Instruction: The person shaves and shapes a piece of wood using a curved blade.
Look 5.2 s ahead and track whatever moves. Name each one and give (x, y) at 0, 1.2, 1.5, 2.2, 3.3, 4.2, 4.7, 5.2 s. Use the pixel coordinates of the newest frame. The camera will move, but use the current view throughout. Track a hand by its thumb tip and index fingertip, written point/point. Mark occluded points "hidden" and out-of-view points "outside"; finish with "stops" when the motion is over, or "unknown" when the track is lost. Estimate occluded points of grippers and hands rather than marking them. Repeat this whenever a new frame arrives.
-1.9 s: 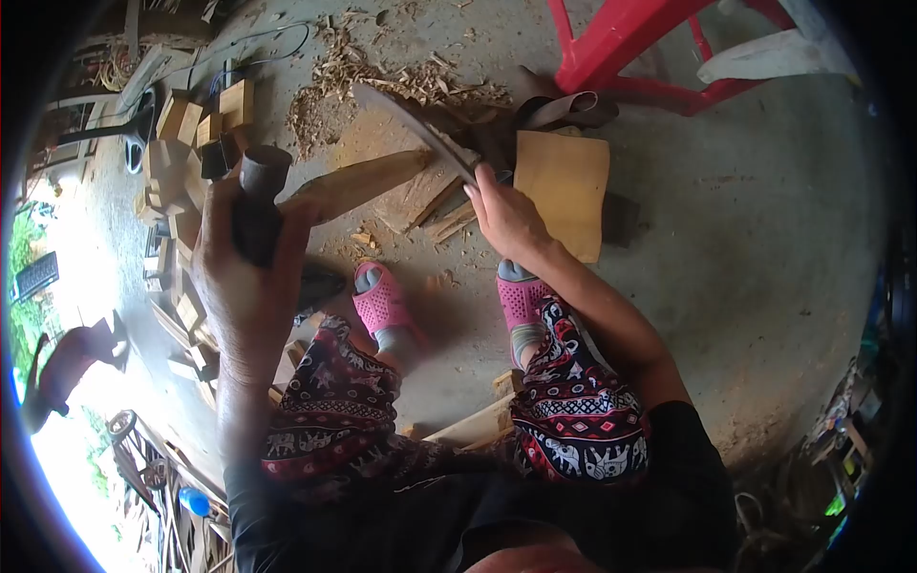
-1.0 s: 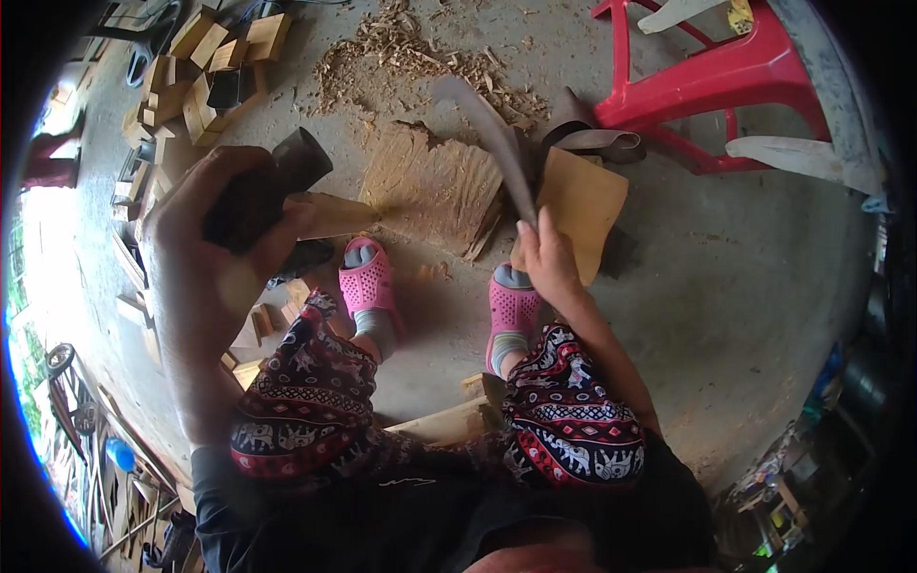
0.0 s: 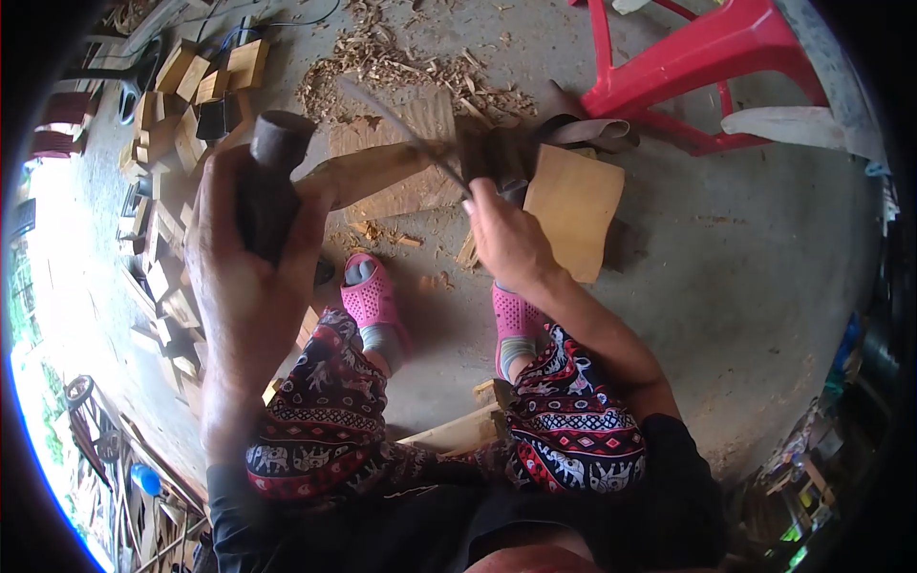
curved machete with long handle: (466, 191) (479, 187) (478, 185) (478, 162) (494, 203) (497, 206) (479, 229) (498, 203)
claw hammer with rough wooden handle: (330, 183) (339, 173) (333, 171) (272, 82) (316, 153) (361, 158) (390, 155) (405, 153)
left hand: (316, 198)/(267, 158) (309, 179)/(287, 159) (304, 174)/(276, 158) (271, 127)/(245, 100) (299, 174)/(255, 130) (331, 216)/(279, 153) (352, 222)/(320, 154) (377, 223)/(338, 151)
right hand: (468, 207)/(480, 200) (485, 203)/(495, 193) (486, 200)/(493, 193) (473, 180)/(480, 172) (493, 218)/(496, 192) (499, 225)/(512, 219) (496, 248)/(504, 241) (498, 218)/(514, 215)

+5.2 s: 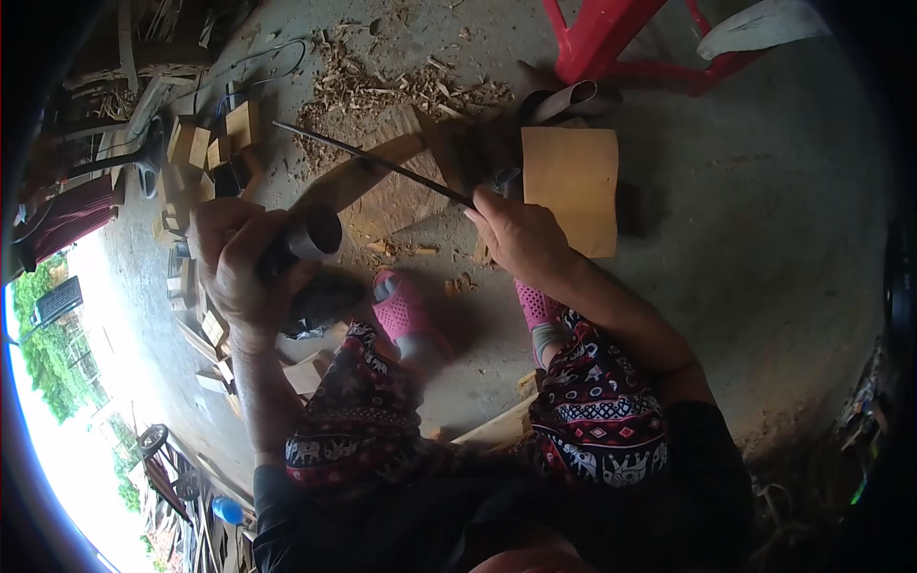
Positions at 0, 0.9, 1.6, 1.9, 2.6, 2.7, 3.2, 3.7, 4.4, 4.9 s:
curved machete with long handle: (466, 202) (464, 219) (488, 216) (484, 195) (481, 182) (480, 180) (473, 193) (470, 194) (462, 207) (451, 220)
claw hammer with rough wooden handle: (332, 192) (323, 181) (333, 178) (345, 171) (350, 170) (349, 170) (352, 181) (350, 187) (326, 203) (335, 194)
left hand: (331, 253)/(275, 210) (301, 218)/(243, 193) (306, 216)/(253, 185) (316, 208)/(267, 179) (318, 206)/(271, 174) (316, 209)/(269, 177) (323, 225)/(276, 193) (327, 237)/(284, 205) (364, 310)/(295, 211) (368, 283)/(287, 207)
right hand: (470, 216)/(485, 209) (471, 229)/(488, 222) (495, 232)/(507, 226) (496, 205)/(505, 201) (488, 189)/(495, 184) (493, 192)/(499, 188) (488, 203)/(497, 198) (477, 202)/(486, 194) (471, 218)/(483, 211) (459, 233)/(470, 220)

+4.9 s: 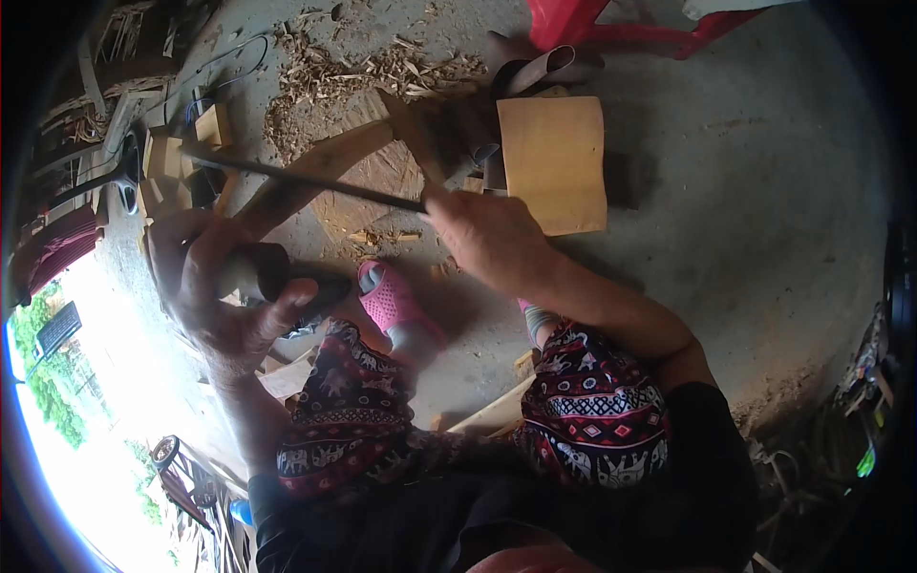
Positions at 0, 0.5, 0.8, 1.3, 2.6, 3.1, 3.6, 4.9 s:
curved machete with long handle: (420, 208) (461, 176) (439, 192) (437, 182) (444, 179) (440, 171) (436, 191) (442, 184)
left hand: (322, 294)/(234, 221) (315, 282)/(233, 221) (319, 283)/(243, 234) (285, 265)/(220, 217) (305, 266)/(231, 222) (283, 261)/(220, 219) (283, 250)/(221, 209) (308, 269)/(232, 213)
right hand: (429, 221)/(440, 205) (459, 190)/(469, 180) (444, 207)/(457, 195) (441, 193)/(452, 184) (444, 199)/(455, 185) (444, 184)/(457, 174) (449, 201)/(457, 193) (444, 195)/(458, 182)

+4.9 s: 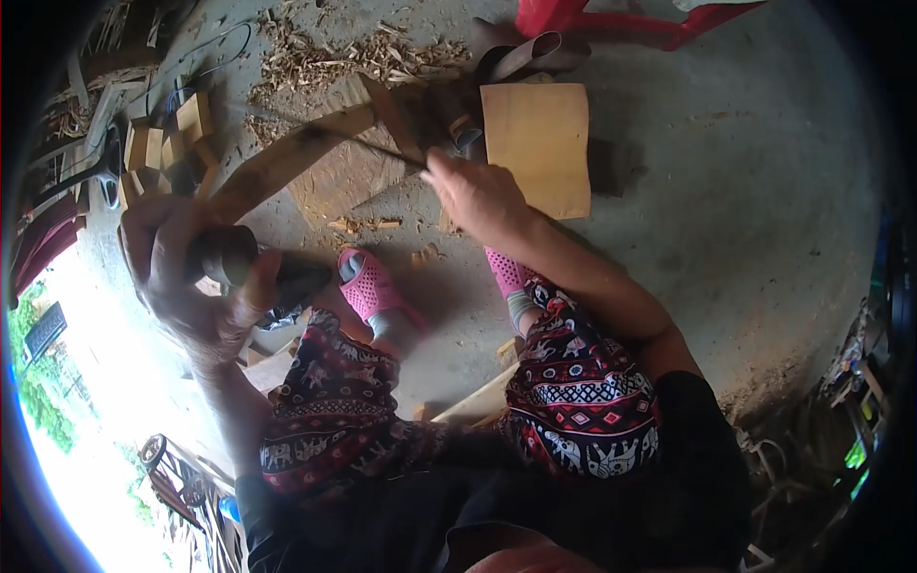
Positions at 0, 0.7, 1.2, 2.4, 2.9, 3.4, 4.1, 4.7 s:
curved machete with long handle: (424, 168) (425, 175) (439, 147) (417, 190) (431, 162) (449, 145) (421, 164) (395, 161)
claw hammer with rough wooden handle: (255, 182) (267, 166) (253, 172) (260, 180) (253, 171) (239, 166) (253, 171) (245, 172)
left hand: (284, 253)/(208, 196) (283, 231)/(218, 190) (275, 235)/(205, 197) (294, 247)/(208, 206) (227, 196)/(183, 186) (196, 175)/(142, 159) (218, 192)/(178, 184) (212, 199)/(173, 183)
right hand: (426, 179)/(440, 166) (433, 185)/(442, 171) (438, 159)/(447, 149) (421, 203)/(436, 193) (427, 174)/(442, 164) (450, 151)/(457, 142) (427, 177)/(438, 165) (401, 172)/(410, 156)

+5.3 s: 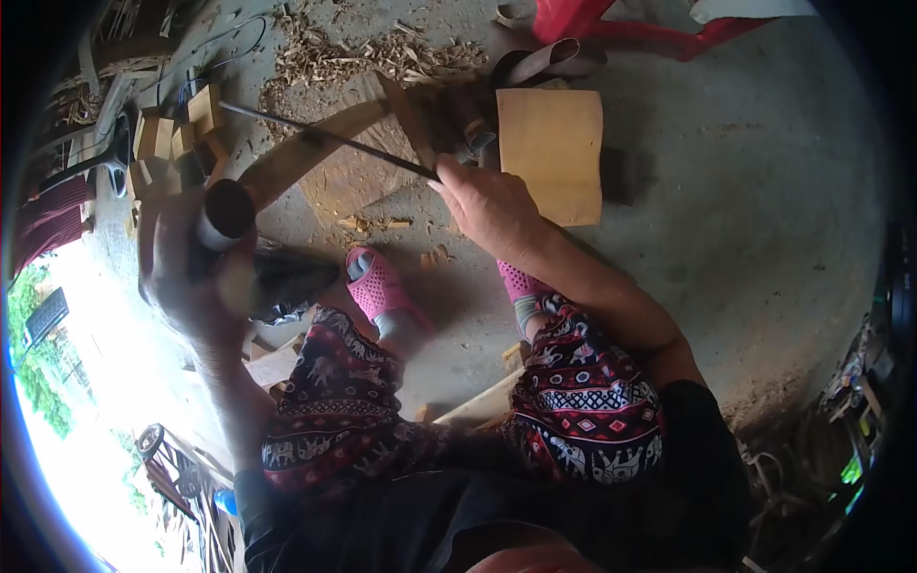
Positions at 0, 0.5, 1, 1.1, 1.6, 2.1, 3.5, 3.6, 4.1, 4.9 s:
curved machete with long handle: (431, 176) (448, 160) (458, 154) (451, 156) (448, 166) (463, 156) (442, 154) (440, 155) (445, 158) (389, 197)
claw hammer with rough wooden handle: (272, 175) (272, 167) (277, 154) (282, 153) (284, 157) (285, 172) (389, 207) (377, 208) (335, 191) (207, 228)
left hand: (244, 212)/(208, 192) (241, 208)/(199, 177) (246, 194)/(205, 145) (244, 193)/(206, 144) (239, 200)/(206, 157) (262, 227)/(225, 197) (410, 255)/(417, 223) (407, 246)/(405, 212) (366, 185)/(343, 161) (149, 258)/(138, 233)
right hand: (439, 184)/(455, 172) (447, 170)/(460, 161) (457, 160)/(468, 151) (454, 168)/(467, 160) (456, 180)/(467, 169) (460, 165)/(467, 150) (436, 164)/(435, 136) (437, 165)/(433, 136) (439, 170)/(436, 131) (390, 211)/(401, 196)

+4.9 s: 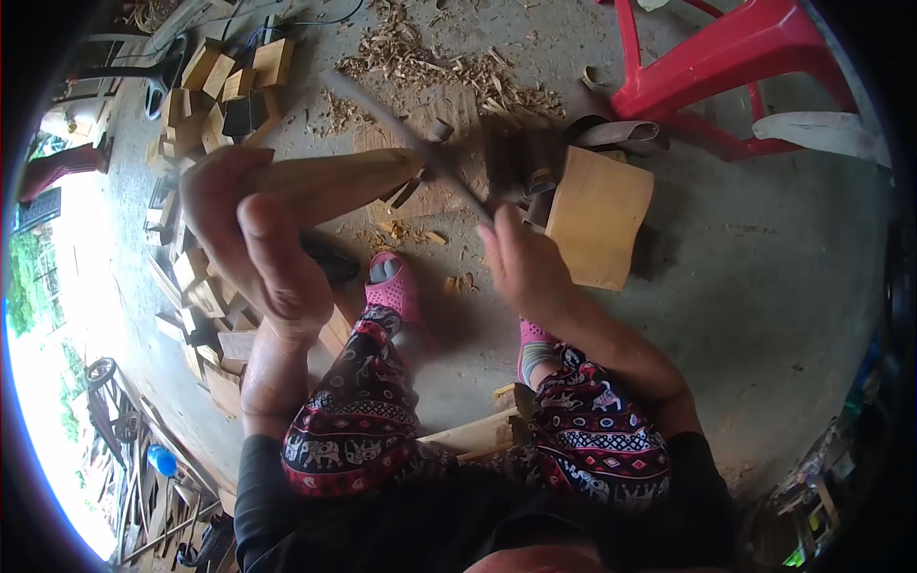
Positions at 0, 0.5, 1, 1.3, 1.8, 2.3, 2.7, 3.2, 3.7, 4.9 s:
curved machete with long handle: (487, 221) (474, 230) (453, 243) (453, 268) (482, 214) (462, 224) (464, 230) (456, 263) (464, 210) (471, 209)
claw hammer with rough wooden handle: (341, 183) (356, 201) (359, 205) (360, 205) (362, 214) (353, 226) (363, 218) (370, 207) (363, 210) (367, 214)
left hand: (257, 186)/(235, 150) (274, 198)/(250, 189) (277, 200)/(252, 215) (284, 204)/(258, 220) (282, 215)/(247, 221) (291, 248)/(243, 253) (295, 251)/(262, 254) (307, 239)/(266, 237) (291, 215)/(245, 216) (307, 232)/(253, 236)
right hand: (484, 234)/(498, 223) (475, 253)/(489, 238) (465, 264)/(466, 245) (459, 279)/(476, 261) (480, 231)/(492, 222) (456, 248)/(471, 235) (465, 249)/(476, 238) (467, 276)/(475, 261) (474, 231)/(486, 223) (471, 226)/(484, 218)

